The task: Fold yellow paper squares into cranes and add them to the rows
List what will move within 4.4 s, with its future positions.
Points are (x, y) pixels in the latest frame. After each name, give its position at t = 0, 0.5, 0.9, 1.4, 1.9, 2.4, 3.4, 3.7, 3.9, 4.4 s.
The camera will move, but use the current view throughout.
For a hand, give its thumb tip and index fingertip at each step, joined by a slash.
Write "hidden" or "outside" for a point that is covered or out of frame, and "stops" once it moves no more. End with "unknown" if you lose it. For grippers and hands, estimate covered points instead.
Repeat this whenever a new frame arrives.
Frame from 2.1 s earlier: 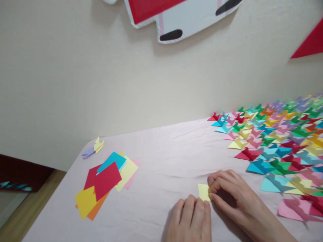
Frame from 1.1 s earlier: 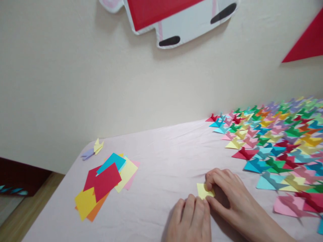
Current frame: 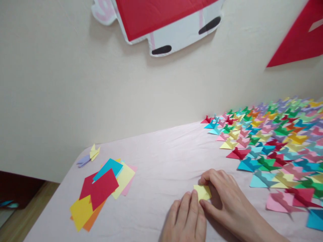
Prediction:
pale yellow folded origami paper: (202, 193) (202, 193) (203, 188) (196, 198) (197, 200) (193, 196) stops
left hand: (197, 215)/(199, 205) (196, 215)/(198, 205) (196, 211)/(205, 196) (190, 202)/(199, 195) (188, 209)/(198, 209) (188, 199)/(192, 206) (186, 199)/(191, 203) (185, 199)/(191, 202) (184, 201)/(191, 202) (185, 204)/(193, 198)
right hand: (208, 198)/(204, 190) (218, 190)/(208, 185) (214, 185)/(215, 193) (217, 188)/(215, 195) (207, 198)/(204, 206) (202, 194)/(203, 202) (204, 192)/(203, 198) (203, 192)/(201, 198) (204, 192)/(201, 199) (199, 198)/(200, 198)

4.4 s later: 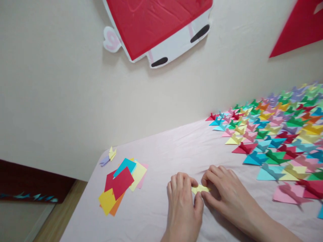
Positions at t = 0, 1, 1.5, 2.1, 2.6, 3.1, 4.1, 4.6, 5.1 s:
pale yellow folded origami paper: (200, 190) (200, 190) (198, 190) (198, 189) (202, 191) (204, 181) (197, 176) (201, 181) (204, 179)
left hand: (192, 195)/(198, 190) (191, 197)/(199, 189) (194, 207)/(198, 198) (191, 207)/(197, 196) (188, 206)/(199, 189) (196, 180)/(202, 183) (192, 177)/(193, 183) (201, 181)/(200, 185) (198, 181)/(199, 183)
right hand: (205, 190)/(206, 190) (210, 185)/(204, 188) (211, 185)/(205, 188) (214, 190)/(205, 187) (214, 189)/(205, 192) (210, 178)/(209, 184) (218, 174)/(218, 180) (207, 181)/(207, 189) (209, 179)/(209, 185)

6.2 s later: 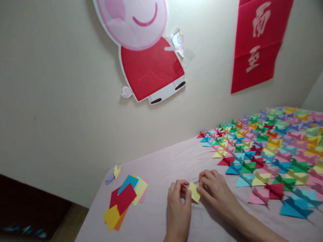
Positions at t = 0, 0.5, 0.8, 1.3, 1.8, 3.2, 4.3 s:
left hand: (187, 192)/(189, 188) (188, 200)/(198, 193) (188, 205)/(199, 194) (192, 205)/(199, 194) (192, 201)/(198, 194) (193, 187)/(194, 192) (191, 186)/(192, 192)
right hand: (198, 186)/(201, 192) (202, 189)/(199, 191) (207, 206)/(199, 193) (204, 196)/(198, 201) (201, 192)/(201, 198) (198, 190)/(198, 190) (196, 187)/(199, 192)

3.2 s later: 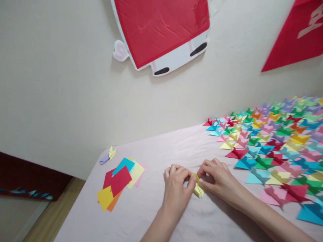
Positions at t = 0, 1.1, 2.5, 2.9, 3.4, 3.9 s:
left hand: (195, 177)/(196, 183) (193, 176)/(194, 182) (188, 181)/(191, 183) (192, 179)/(196, 183) stops

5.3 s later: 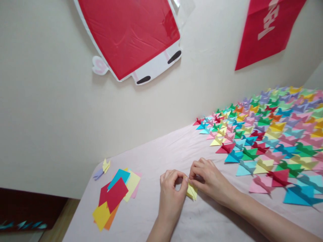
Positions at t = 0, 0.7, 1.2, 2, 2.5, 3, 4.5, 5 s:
pale yellow folded origami paper: (191, 190) (186, 184) (186, 184) (186, 192) (190, 194) (189, 190) (193, 191) (191, 179)
left hand: (185, 178)/(186, 183) (194, 203)/(193, 189) (199, 206)/(194, 190) unknown
right hand: (190, 178)/(193, 183) (190, 180)/(192, 184) (188, 178)/(191, 184) (193, 188)/(184, 186) (189, 185)/(185, 194) (189, 183)/(182, 185) (189, 174)/(185, 166) (191, 177)/(186, 169)

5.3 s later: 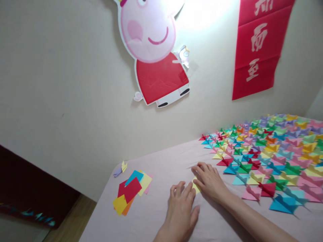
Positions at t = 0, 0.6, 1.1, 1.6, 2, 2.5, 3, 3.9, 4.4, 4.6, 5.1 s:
left hand: (200, 206)/(197, 191) (202, 212)/(194, 191) (209, 205)/(197, 187) (210, 209)/(197, 191) (195, 201)/(192, 185) (189, 193)/(191, 185) (187, 199)/(197, 188) (189, 198)/(198, 190) (192, 202)/(198, 190) (193, 200)/(199, 190) (191, 198)/(198, 189)
right hand: (197, 178)/(193, 171) (198, 176)/(193, 172) (195, 176)/(192, 170) (196, 169)/(191, 168) (199, 179)/(191, 182) (193, 175)/(192, 174) (200, 181)/(194, 181) (199, 194)/(199, 199) (195, 189)/(196, 194) (196, 188)/(198, 193) (199, 193)/(199, 196)

